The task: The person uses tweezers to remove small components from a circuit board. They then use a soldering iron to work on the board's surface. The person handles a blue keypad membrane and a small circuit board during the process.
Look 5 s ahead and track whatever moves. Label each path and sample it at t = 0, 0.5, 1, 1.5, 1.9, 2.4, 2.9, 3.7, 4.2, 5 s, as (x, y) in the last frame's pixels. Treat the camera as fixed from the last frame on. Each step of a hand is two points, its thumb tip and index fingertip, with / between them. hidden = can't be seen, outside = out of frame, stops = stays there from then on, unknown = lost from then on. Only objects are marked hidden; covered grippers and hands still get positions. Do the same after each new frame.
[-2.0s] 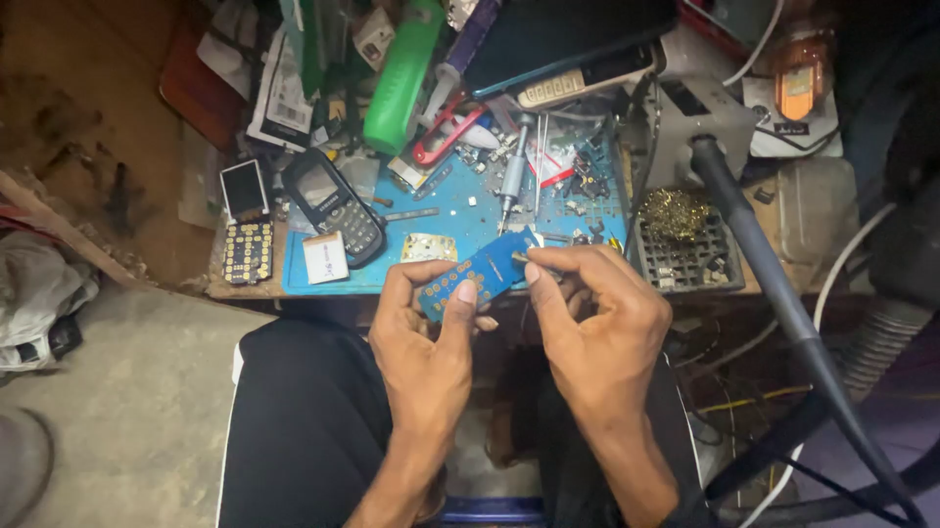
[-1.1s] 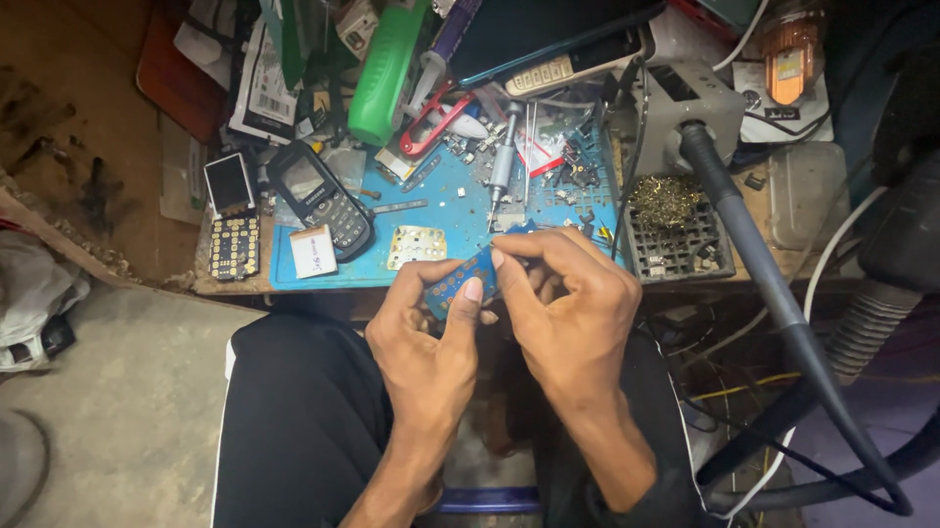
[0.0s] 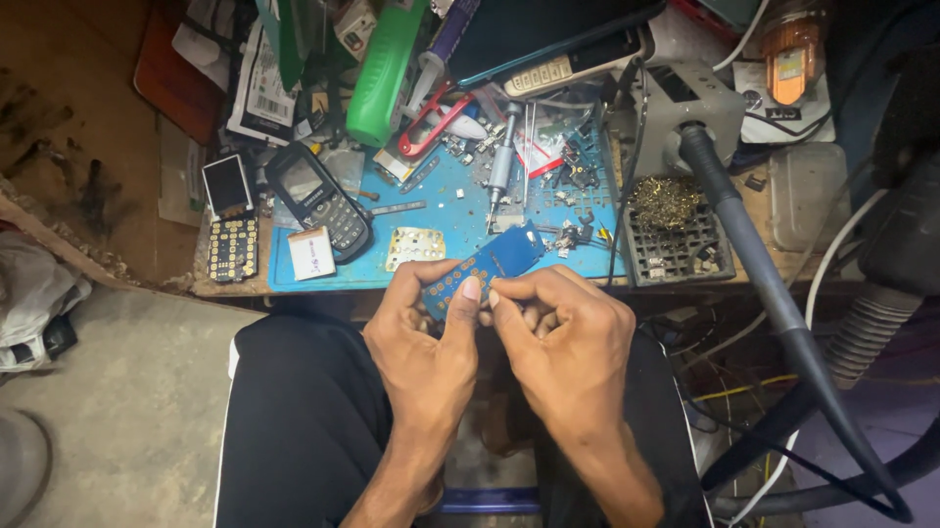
right hand: (500, 297)/(502, 283) (526, 258)/(531, 242) (494, 285)/(497, 265) (512, 251)/(517, 234) (499, 276)/(498, 258) (502, 288)/(504, 271) (510, 261)/(515, 247) (498, 268)/(498, 251) (500, 263)/(502, 245) (502, 289)/(505, 273)

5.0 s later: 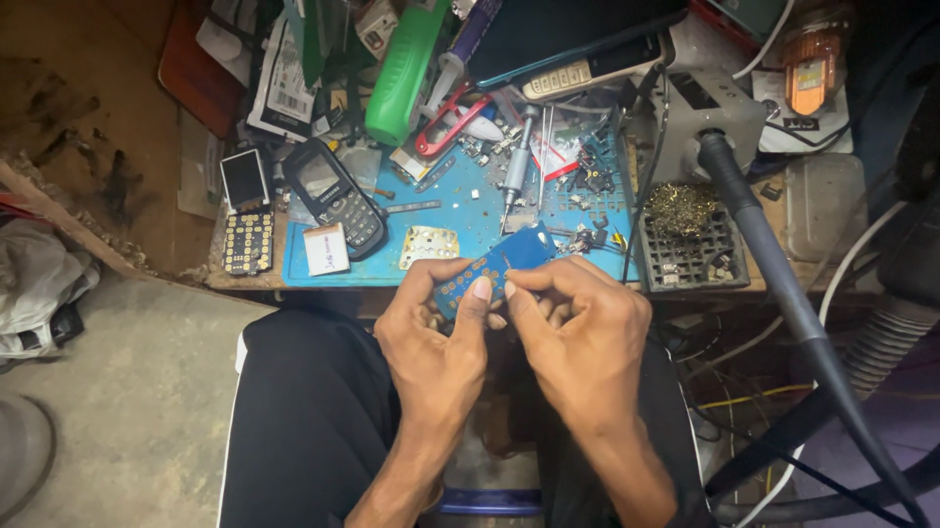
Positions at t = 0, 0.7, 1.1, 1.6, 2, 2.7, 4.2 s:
blue phone circuit board: (492, 271) (489, 271) (487, 269) (488, 271) (493, 270) (491, 273) (410, 258)
small grey scraping piece: hidden hidden (565, 252) (546, 256) (495, 269) (512, 241) (478, 155)
left hand: (484, 279)/(476, 266) (483, 280)/(473, 266) (474, 276)/(465, 258) (477, 279)/(467, 263) (476, 278)/(473, 258) (472, 278)/(478, 258) (356, 264)/(377, 252)
right hand: (516, 287)/(519, 271) (518, 280)/(521, 260) (568, 270)/(575, 254) (551, 268)/(562, 242) (505, 286)/(508, 264) (524, 255)/(527, 235) (501, 163)/(495, 140)

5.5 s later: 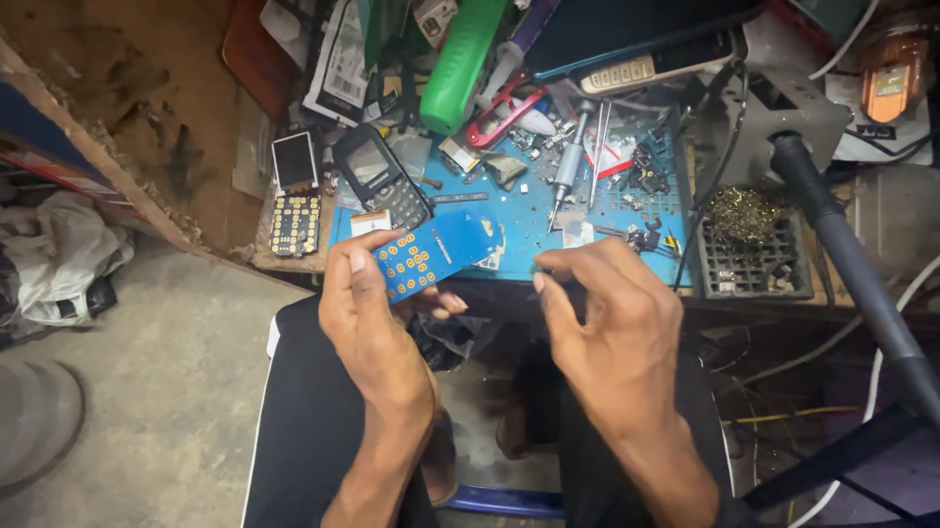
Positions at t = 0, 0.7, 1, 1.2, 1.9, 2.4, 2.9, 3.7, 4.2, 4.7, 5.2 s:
blue phone circuit board: (436, 251) (490, 279) (505, 283) (503, 281) (528, 266) (518, 276) (531, 269) (564, 273) (580, 276) (607, 266) (611, 264)
white keypad dome sheet: (480, 249) (480, 249) (480, 249) (480, 249) (480, 249) (480, 249) (480, 249) (480, 249) (480, 249) (469, 245) (442, 254)
left hand: (351, 251)/(401, 240) (395, 260)/(461, 259) (395, 262)/(474, 240) (401, 256)/(471, 229) (407, 244)/(408, 224) (472, 266)/(456, 231) (474, 270)/(474, 213) (495, 274)/(496, 255) (441, 261)/(446, 240) (480, 268)/(427, 171) (466, 252)/(457, 208)
right hand: (544, 280)/(547, 254) (587, 267)/(584, 227) (544, 303)/(551, 241) (546, 315)/(553, 248) (600, 278)/(539, 294) (588, 284)/(524, 283) (551, 310)/(584, 247) (586, 293)/(631, 223) (578, 299)/(613, 238) (601, 289)/(647, 231) (607, 288)/(652, 229)

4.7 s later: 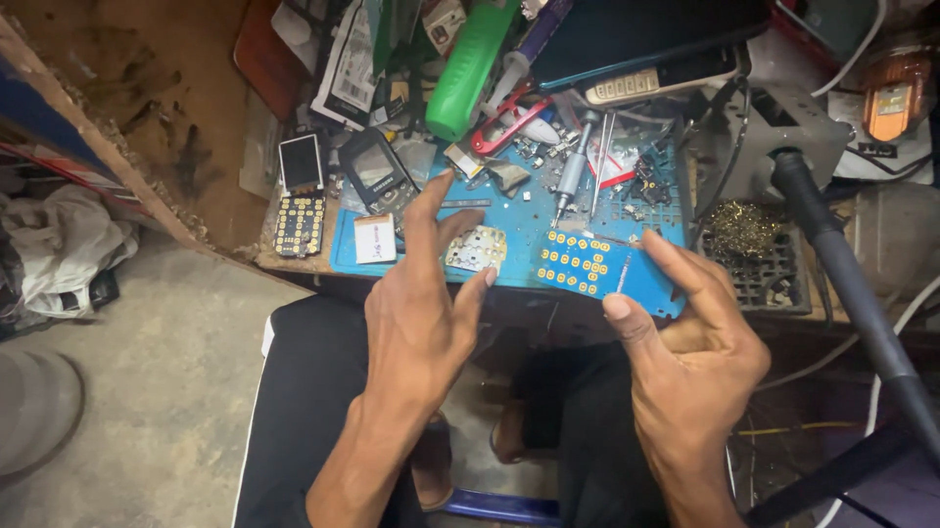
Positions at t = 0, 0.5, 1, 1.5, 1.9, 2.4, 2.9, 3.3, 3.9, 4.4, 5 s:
blue phone circuit board: (611, 273) (615, 271) (590, 258) (524, 191) (521, 191) (502, 182) (499, 185) stops
white keypad dome sheet: (476, 249) (449, 257) (470, 273) (483, 285) (490, 280) (504, 285) (514, 288) (527, 289) (547, 286) (537, 285) (485, 265)
metal tweezers: (602, 160) (602, 160) (602, 160) (602, 160) (602, 160) (602, 160) (602, 160) (602, 160) (601, 132) (602, 158) (539, 298)
left hand: (486, 272)/(437, 175) (472, 256)/(465, 213) (461, 270)/(459, 243) (479, 274)/(478, 240) (486, 276)/(476, 235) (497, 281)/(479, 231) (506, 283)/(490, 236) (518, 283)/(510, 245) (539, 280)/(531, 246) (528, 280)/(521, 247) (468, 245)/(483, 232)
right hand: (605, 295)/(652, 240) (611, 295)/(657, 237) (603, 284)/(642, 219) (538, 208)/(566, 128) (550, 190)/(568, 129) (536, 200)/(555, 129) (553, 209)/(556, 140) (613, 178)/(614, 151) (617, 143)/(622, 115) (609, 166)/(601, 136) (564, 315)/(539, 285)

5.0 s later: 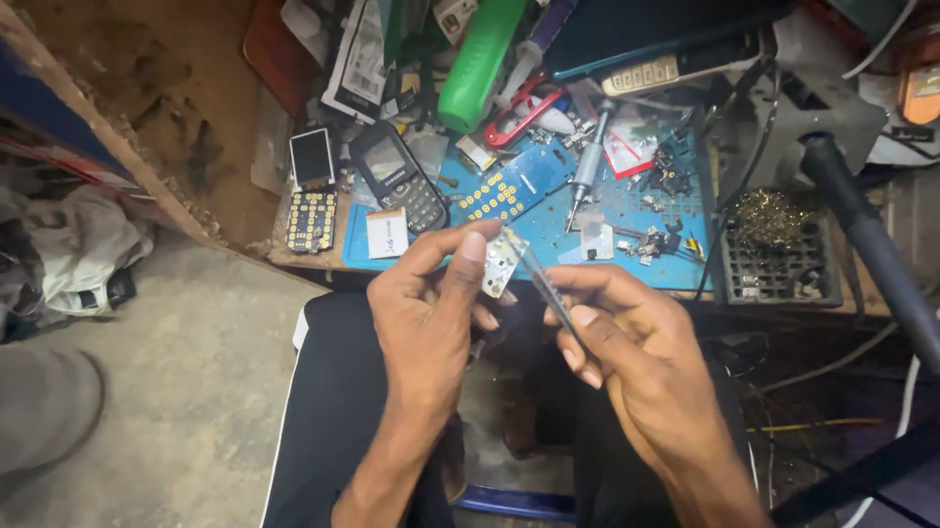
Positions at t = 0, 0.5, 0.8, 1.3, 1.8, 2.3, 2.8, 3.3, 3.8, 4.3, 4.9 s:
white keypad dome sheet: (495, 263) (484, 270) (494, 268) (514, 267) (521, 268) (525, 264) (536, 262) (541, 265) (535, 265) (552, 268) (556, 279)
metal tweezers: (552, 298) (554, 307) (560, 299) (616, 293) (606, 317) (675, 311) (679, 310) (679, 315) (664, 313) (659, 310) (670, 308)
left hand: (478, 242)/(492, 229) (499, 257)/(500, 246) (487, 252)/(495, 239) (513, 257)/(509, 228) (517, 258)/(526, 239) (512, 259)/(517, 224) (519, 269)/(505, 205) (525, 267)/(519, 219) (520, 267)/(525, 227) (539, 278)/(538, 259) (555, 297)/(572, 299)
right hand: (575, 313)/(549, 282) (573, 321)/(543, 292) (569, 318)/(559, 294) (622, 293)/(614, 260) (611, 309)/(593, 281) (646, 315)/(625, 301) (624, 310)/(621, 294) (619, 313)/(621, 295) (615, 310)/(615, 290) (618, 315)/(622, 291) (623, 313)/(630, 286)

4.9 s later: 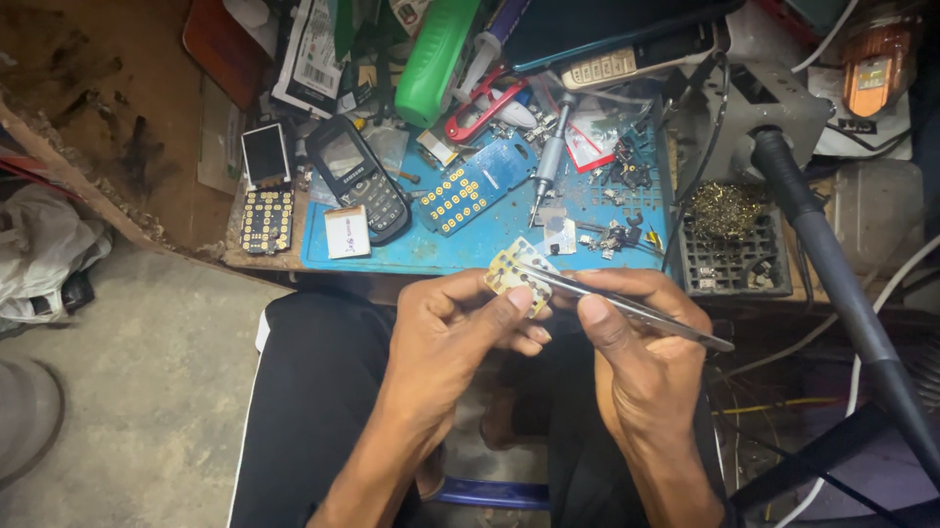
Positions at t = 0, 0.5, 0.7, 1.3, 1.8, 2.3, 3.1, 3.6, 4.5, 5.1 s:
white keypad dome sheet: (521, 276) (480, 257) (471, 254) (484, 257) (484, 257) (493, 268) (490, 267) (494, 268) (408, 236) (400, 234)
metal tweezers: (627, 305) (625, 306) (620, 305) (620, 307) (641, 311) (637, 311) (631, 312) (631, 310) (582, 302) (591, 309)
left hand: (520, 294)/(539, 295) (487, 270)/(506, 272) (478, 263)/(497, 263) (496, 271)/(511, 271) (497, 273)/(509, 270) (509, 278)/(521, 268) (503, 274)/(520, 276) (507, 275)/(525, 274) (428, 239)/(417, 223) (423, 237)/(423, 229)
right hand: (589, 308)/(597, 280) (593, 308)/(594, 284) (584, 303)/(587, 277) (584, 298)/(582, 279) (598, 303)/(603, 287) (582, 301)/(586, 283) (579, 300)/(588, 280) (579, 298)/(588, 282) (520, 283)/(522, 266) (526, 291)/(534, 271)

